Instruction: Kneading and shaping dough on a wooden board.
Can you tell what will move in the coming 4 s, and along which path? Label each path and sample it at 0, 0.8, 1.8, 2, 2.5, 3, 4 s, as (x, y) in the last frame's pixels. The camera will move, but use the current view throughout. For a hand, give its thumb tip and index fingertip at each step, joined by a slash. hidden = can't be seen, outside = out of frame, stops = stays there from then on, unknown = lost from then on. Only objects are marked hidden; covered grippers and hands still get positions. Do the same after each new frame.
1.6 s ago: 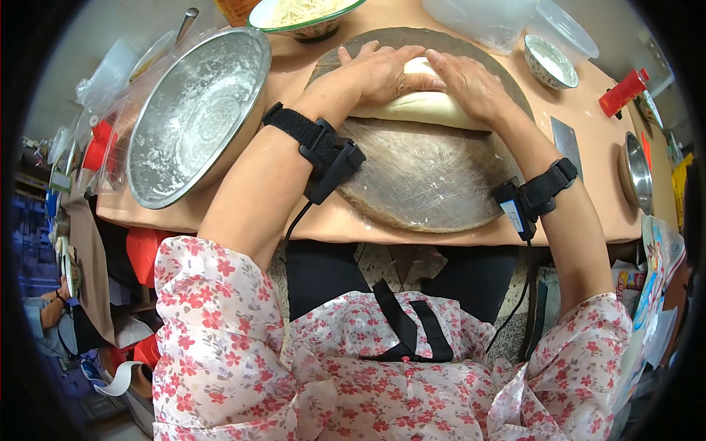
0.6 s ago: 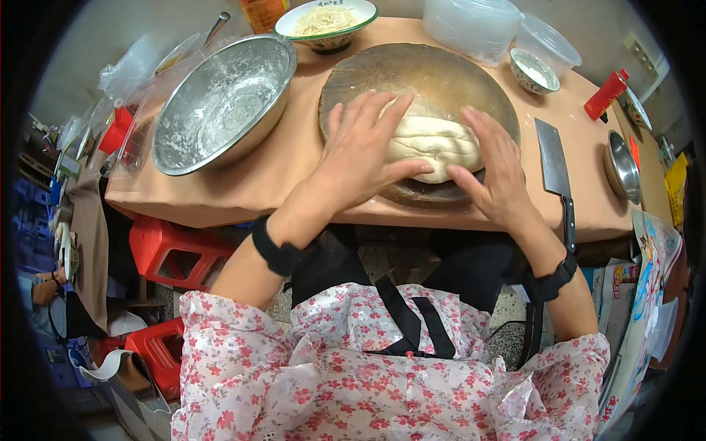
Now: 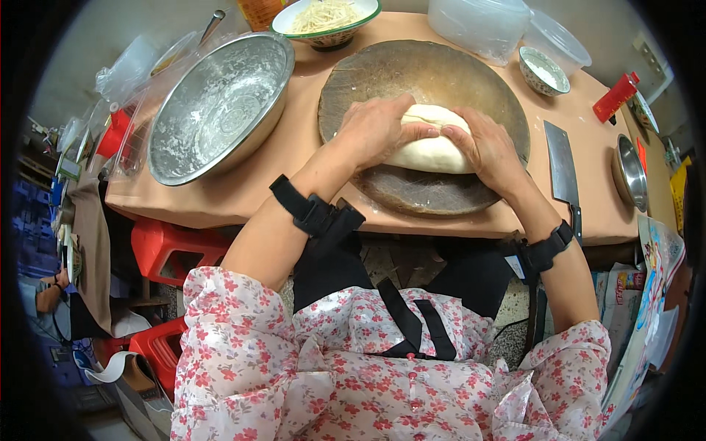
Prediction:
white dough log: (425, 140) (432, 172) (424, 167) (423, 163) (431, 126) (429, 146) (429, 134)
left hand: (438, 133)/(410, 113) (399, 192)/(408, 135) (427, 211)/(438, 154) (433, 205)/(442, 146) (455, 114)/(435, 92) (436, 159)/(444, 121) (436, 102)/(423, 97)
right hand: (444, 131)/(454, 110) (466, 199)/(466, 148) (445, 207)/(450, 157) (444, 200)/(452, 148) (452, 101)/(451, 91) (456, 154)/(457, 125) (450, 104)/(448, 102)

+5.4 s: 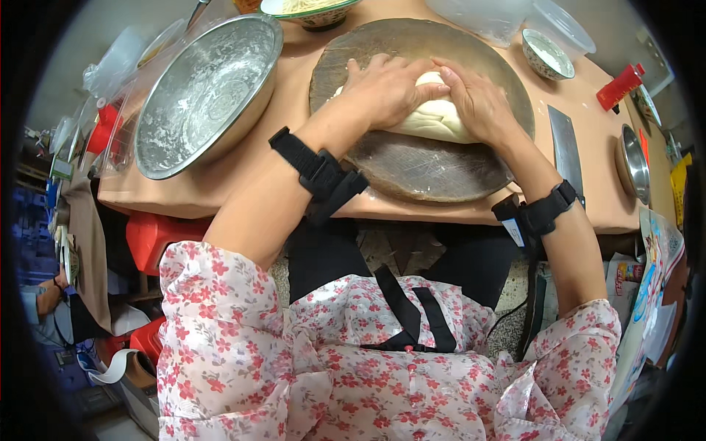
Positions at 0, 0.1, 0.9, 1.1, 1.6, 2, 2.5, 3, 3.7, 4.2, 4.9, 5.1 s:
white dough log: (424, 109) (424, 108) (413, 150) (417, 120) (421, 87) (404, 68) (414, 71) (420, 82) (426, 113) (419, 135) (422, 111) (423, 113)
left hand: (448, 95)/(430, 65) (448, 93)/(429, 64) (419, 213)/(438, 141) (424, 165)/(435, 81) (431, 99)/(419, 47) (430, 50)/(419, 41) (423, 42)/(416, 42) (426, 80)/(422, 53) (426, 124)/(435, 85) (445, 172)/(434, 109) (451, 118)/(429, 70) (442, 145)/(432, 83)
right hand: (443, 74)/(438, 66) (443, 73)/(438, 64) (435, 202)/(447, 142) (438, 143)/(451, 84) (439, 56)/(438, 58) (424, 52)/(427, 35) (427, 45)/(424, 40) (431, 92)/(433, 55) (455, 75)/(458, 47) (448, 163)/(448, 118) (447, 105)/(443, 75) (444, 133)/(445, 91)

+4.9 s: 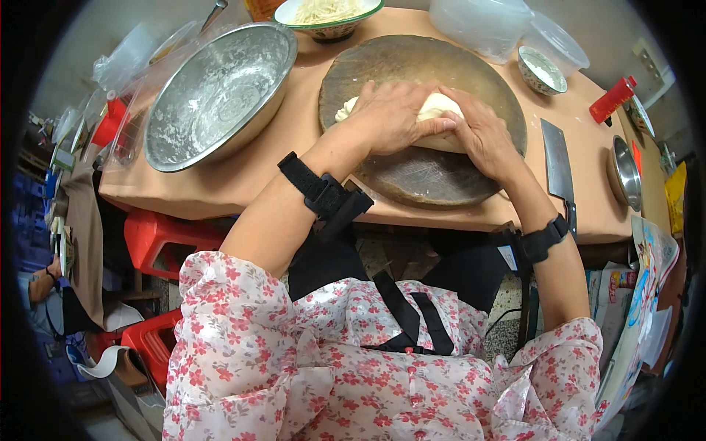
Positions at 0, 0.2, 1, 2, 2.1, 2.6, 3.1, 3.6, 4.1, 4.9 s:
white dough log: (424, 122) (425, 124) (419, 153) (416, 174) (412, 167) (423, 133) (425, 166) (422, 137) (418, 146) (424, 117)
left hand: (450, 129)/(431, 84) (442, 154)/(433, 97) (433, 131)/(430, 117) (428, 211)/(432, 161) (431, 196)/(432, 144) (444, 112)/(423, 95) (409, 188)/(420, 128) (403, 162)/(413, 115) (438, 171)/(435, 116) (456, 111)/(429, 91)
right hand: (447, 117)/(444, 90) (444, 143)/(446, 104) (442, 141)/(440, 118) (439, 208)/(442, 168) (441, 191)/(443, 149) (453, 107)/(447, 105) (450, 202)/(457, 139) (451, 171)/(453, 116) (435, 164)/(440, 125) (439, 88)/(436, 89)

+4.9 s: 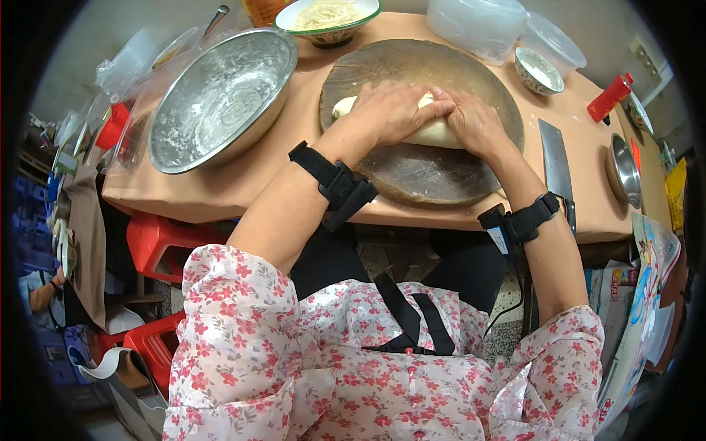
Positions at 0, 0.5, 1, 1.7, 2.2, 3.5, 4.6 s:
white dough log: (421, 120) (410, 168) (416, 124) (413, 159) (417, 144) (411, 145) (416, 151)
left hand: (452, 113)/(426, 94) (414, 237)/(422, 178) (441, 129)/(428, 93) (398, 208)/(417, 153) (376, 160)/(382, 116) (423, 182)/(425, 121) (431, 178)/(427, 111)
right hand: (435, 91)/(433, 92) (431, 223)/(437, 175) (432, 113)/(438, 93) (441, 213)/(447, 163) (460, 180)/(461, 129) (428, 177)/(436, 128) (434, 161)/(441, 118)

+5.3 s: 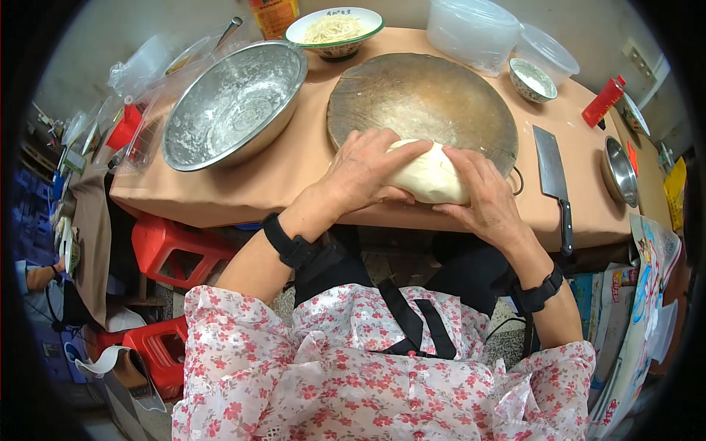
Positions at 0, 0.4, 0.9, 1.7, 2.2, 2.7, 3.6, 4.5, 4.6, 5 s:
white dough log: (422, 172) (425, 140) (418, 141) (419, 134) (413, 172) (422, 133) (419, 155) (413, 149) (417, 161) (418, 155)
left hand: (406, 201)/(425, 146) (398, 157)/(422, 115) (430, 156)/(418, 109) (438, 147)/(423, 101) (409, 238)/(422, 176) (440, 127)/(428, 103) (399, 179)/(401, 125) (404, 160)/(402, 121) (418, 168)/(418, 120) (434, 161)/(425, 120)
right hand: (440, 207)/(447, 149) (453, 172)/(445, 123) (429, 136)/(433, 111) (426, 118)/(432, 105) (421, 226)/(431, 176) (436, 114)/(442, 103) (453, 192)/(449, 135) (427, 154)/(434, 122) (424, 197)/(432, 146) (424, 174)/(429, 130)

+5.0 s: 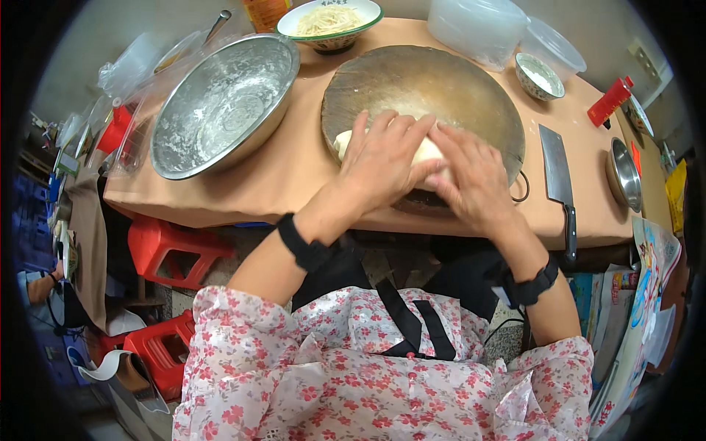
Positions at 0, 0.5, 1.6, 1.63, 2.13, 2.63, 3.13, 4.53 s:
white dough log: (419, 158) (417, 175) (417, 184) (417, 182) (422, 143) (425, 172) (413, 158) (425, 129)
left hand: (437, 164)/(427, 119) (426, 212)/(429, 153) (414, 233)/(426, 178) (415, 232)/(426, 177) (408, 161)/(399, 109) (376, 187)/(382, 136) (408, 206)/(426, 150) (406, 158)/(416, 100)
right hand: (426, 178)/(431, 131) (418, 226)/(438, 165) (424, 242)/(438, 183) (425, 240)/(438, 181) (459, 154)/(466, 123) (473, 194)/(484, 158) (428, 202)/(436, 149) (437, 153)/(447, 106)

